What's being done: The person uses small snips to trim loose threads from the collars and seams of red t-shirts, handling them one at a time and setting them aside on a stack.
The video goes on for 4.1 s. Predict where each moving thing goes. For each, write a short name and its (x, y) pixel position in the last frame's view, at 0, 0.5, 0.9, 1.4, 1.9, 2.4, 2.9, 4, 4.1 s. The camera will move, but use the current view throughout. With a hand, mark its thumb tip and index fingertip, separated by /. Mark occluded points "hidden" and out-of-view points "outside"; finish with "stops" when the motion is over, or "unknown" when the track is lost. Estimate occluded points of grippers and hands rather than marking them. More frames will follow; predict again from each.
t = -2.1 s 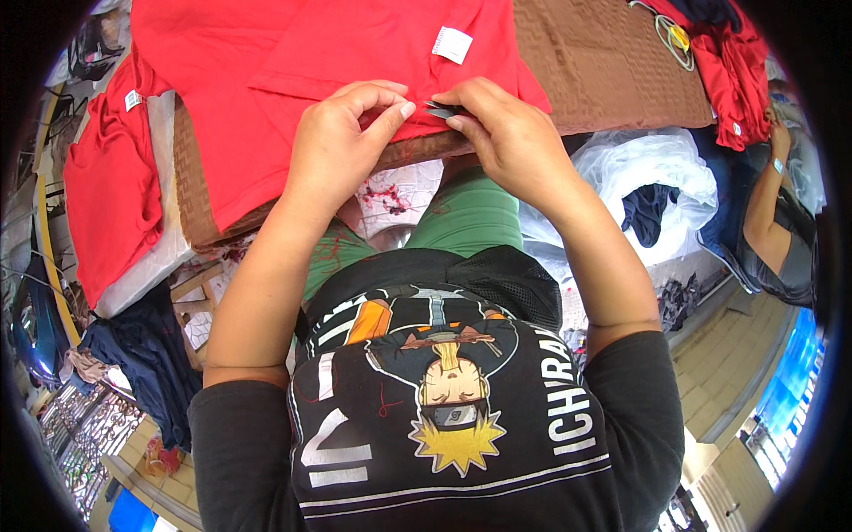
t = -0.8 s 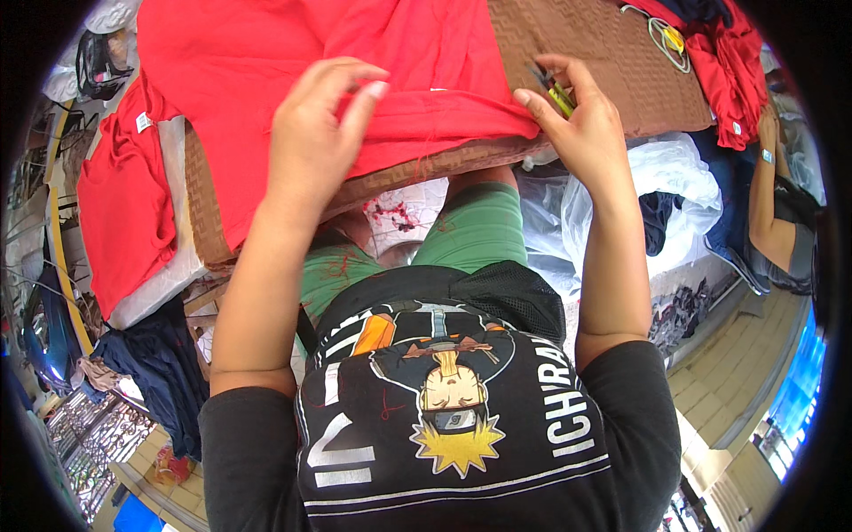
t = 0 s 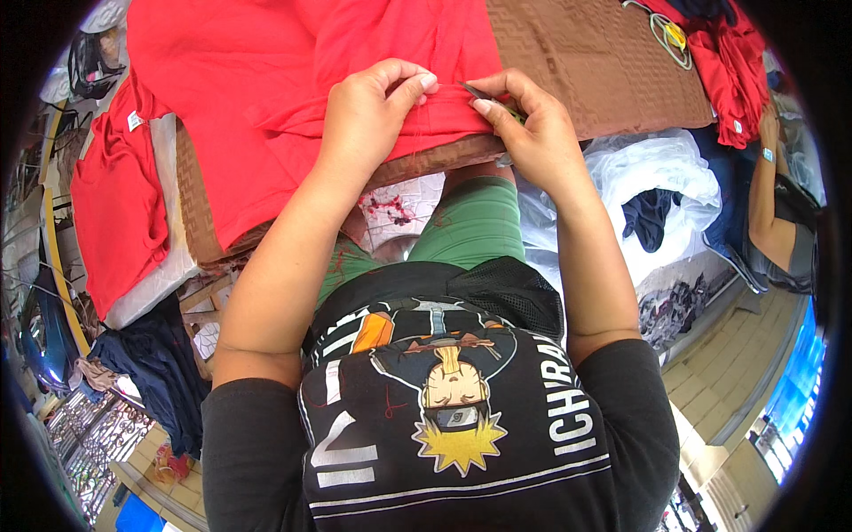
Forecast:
small thread snips: (493, 102) (485, 101) (478, 98) (475, 102) (467, 111) (462, 109) (471, 108) (545, 86) (543, 80)
left hand: (426, 78)/(426, 79) (423, 98)/(418, 78) (413, 84)/(409, 81) (422, 104)/(414, 89) (414, 86)/(403, 81) (416, 88)/(405, 83) (401, 71)/(396, 72) (373, 252)/(374, 232) (340, 260)/(349, 239)
right hand: (477, 105)/(477, 91) (473, 106)/(471, 89) (465, 102)/(463, 89) (464, 107)/(462, 91) (462, 116)/(457, 100) (459, 117)/(455, 103) (464, 117)/(461, 102) (524, 90)/(531, 64) (523, 85)/(529, 57)

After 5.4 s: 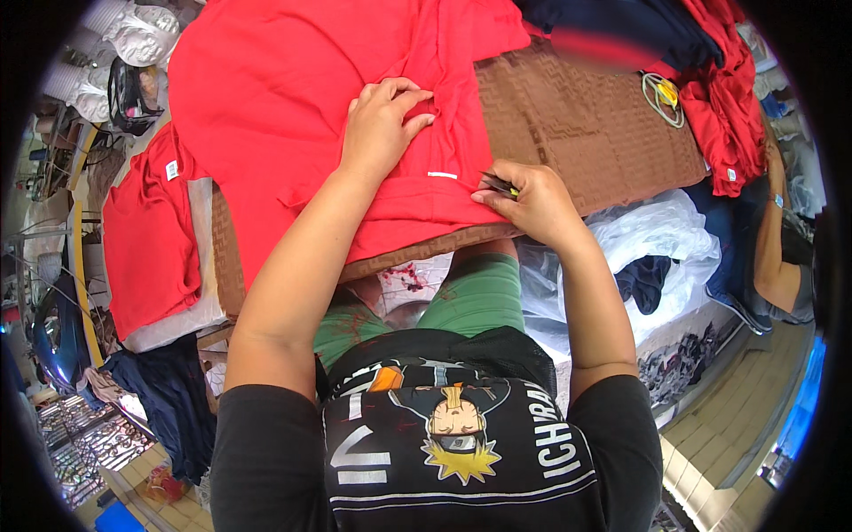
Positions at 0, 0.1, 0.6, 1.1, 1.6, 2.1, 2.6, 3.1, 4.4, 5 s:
small thread snips: (502, 186) (503, 184) (500, 192) (694, 161) (522, 159) (574, 151) (397, 204) (386, 219) (386, 236) (384, 225)
red t-shirt: (333, 100) (334, 98) (337, 120) (356, 136) (321, 132) (374, 154) (367, 147) (363, 153) (363, 165) (359, 167)
left hand: (427, 115)/(426, 96) (430, 114)/(427, 99) (254, 199)/(297, 206) (341, 246)/(331, 201) (276, 251)/(270, 226) (310, 273)/(303, 264) (368, 243)/(361, 228) (347, 232)/(357, 225) (352, 258)/(346, 247) (299, 304)/(304, 298)
right hand: (481, 197)/(487, 183) (483, 195)/(490, 182) (468, 208)/(473, 182) (666, 138)/(670, 128) (489, 156)/(464, 124) (532, 156)/(529, 132) (388, 215)/(390, 195) (390, 229)/(386, 213) (379, 245)/(378, 231) (386, 232)/(382, 218)

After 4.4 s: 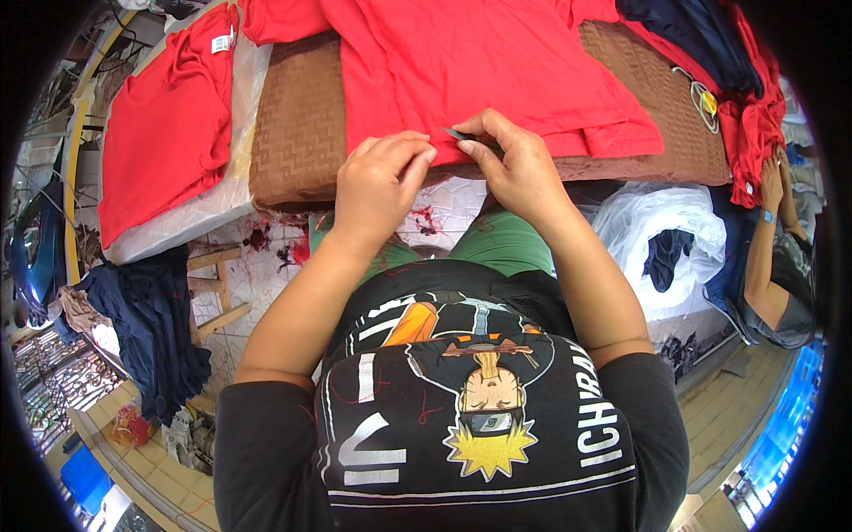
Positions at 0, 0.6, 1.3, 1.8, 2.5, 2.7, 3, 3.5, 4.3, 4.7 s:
small thread snips: (473, 138) (482, 122) (648, 84) (487, 71) (469, 102) (461, 115) (461, 118) (504, 68) (707, 91) (661, 53)
red t-shirt: (469, 64) (472, 61) (458, 47) (460, 43) (465, 48) (467, 51) (469, 48) (461, 39) outside outside
left hand: (427, 155)/(423, 142) (391, 171)/(386, 173) (325, 84)/(340, 82) (404, 106)/(417, 88) (424, 142)/(418, 119) (424, 145)/(414, 122) (405, 122)/(405, 122) (255, 101)/(322, 146) (107, 87)/(104, 97) (334, 86)/(307, 53)
right hand: (463, 145)/(464, 132) (482, 130)/(481, 115) (602, 84)/(598, 81) (484, 79)/(486, 57) (459, 108)/(456, 93) (457, 120)/(452, 106) (460, 126)/(453, 111) (499, 79)/(495, 60) (685, 49)/(694, 27) (633, 23)/(635, 14)

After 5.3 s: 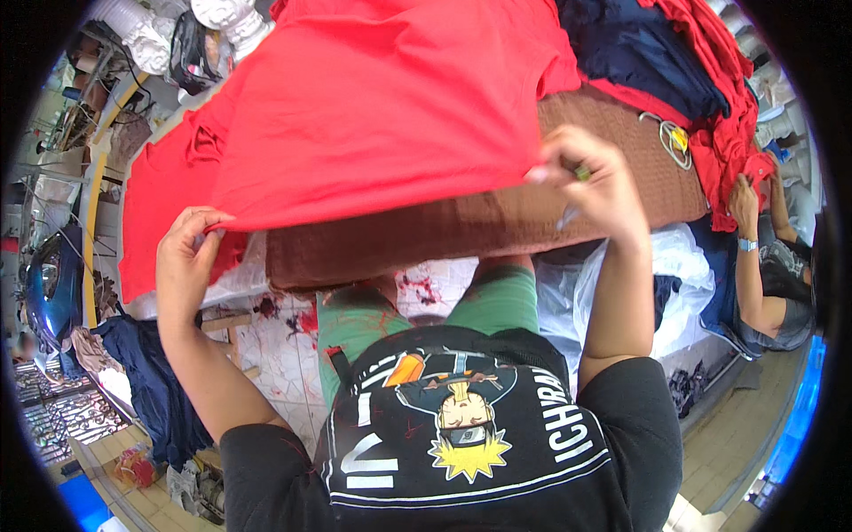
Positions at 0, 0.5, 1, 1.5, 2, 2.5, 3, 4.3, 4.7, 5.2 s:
small thread snips: (578, 176) (506, 205) (509, 213) (510, 213) (517, 207) (506, 216) stops
red t-shirt: (386, 113) (367, 148) (371, 152) (372, 157) (376, 147) (373, 150) (373, 148) (374, 156) stops
left hand: (223, 233)/(229, 216) (439, 207)/(447, 192) (445, 251)/(447, 222) (474, 220)/(478, 208) (479, 209)/(474, 203) (477, 204)/(474, 199) (474, 203)/(471, 197) (461, 199)/(457, 199) (463, 191)/(463, 199) (476, 199)/(475, 198)
right hand: (532, 166)/(536, 157) (494, 208)/(486, 192) (490, 217)/(486, 204) (490, 214)/(493, 209) (501, 212)/(510, 198) (502, 225)/(504, 211) (504, 222)/(507, 208) (485, 211)/(488, 204) (489, 219)/(493, 204) (493, 216)/(492, 203)

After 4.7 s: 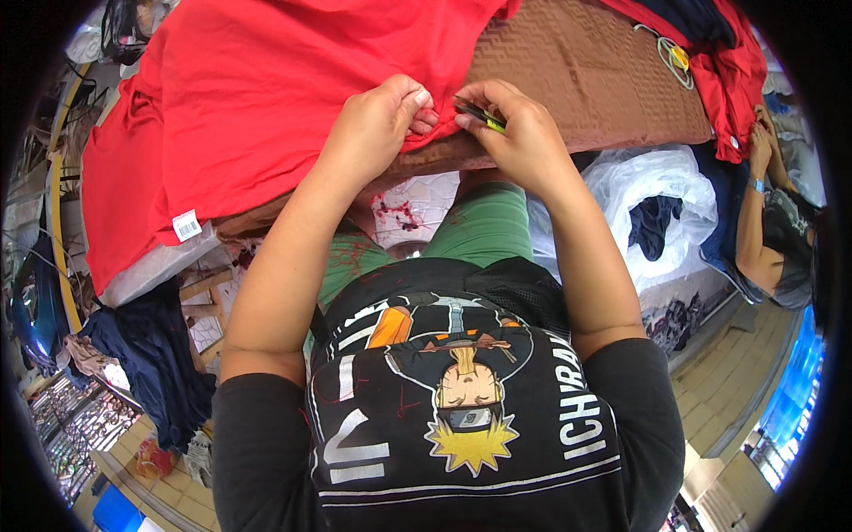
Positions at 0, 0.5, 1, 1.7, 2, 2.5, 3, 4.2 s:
small thread snips: (483, 117) (483, 115) (499, 116) (484, 116) (480, 119) (614, 67) (490, 121) (423, 158)
red t-shirt: (306, 69) (306, 69) (310, 72) (310, 77) (311, 76) (340, 56) (308, 79) (298, 103)
left hand: (423, 93)/(425, 103) (441, 102)/(441, 101) (459, 121)/(454, 108) (450, 103)/(446, 100) (453, 102)/(447, 101) (315, 128)/(340, 174) (388, 148)/(376, 132) (381, 177)/(383, 162)
right hand: (459, 123)/(462, 105) (464, 119)/(462, 105) (464, 114)/(481, 104) (478, 124)/(485, 111) (472, 126)/(479, 110) (587, 79)/(584, 60) (463, 130)/(462, 111) (427, 167)/(420, 149)

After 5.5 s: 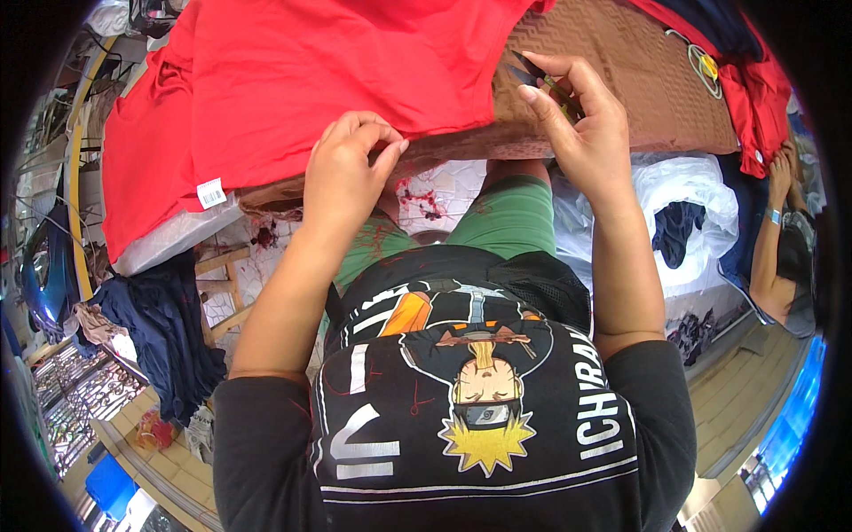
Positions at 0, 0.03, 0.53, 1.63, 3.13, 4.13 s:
small thread snips: (549, 85) (551, 85) (550, 88) (513, 108) (542, 94) (523, 159)
red t-shirt: (339, 64) (339, 64) (339, 64) (352, 55) (345, 29) (345, 31)
left hand: (399, 149)/(386, 138) (398, 151)/(388, 142) (403, 253)/(397, 234) (447, 120)/(447, 105) (463, 76)/(477, 66) (420, 114)/(416, 98)
right hand: (522, 94)/(532, 63) (525, 93)/(535, 63) (524, 98)/(533, 68) (488, 111)/(486, 93) (513, 85)/(508, 99) (476, 87)/(458, 137)

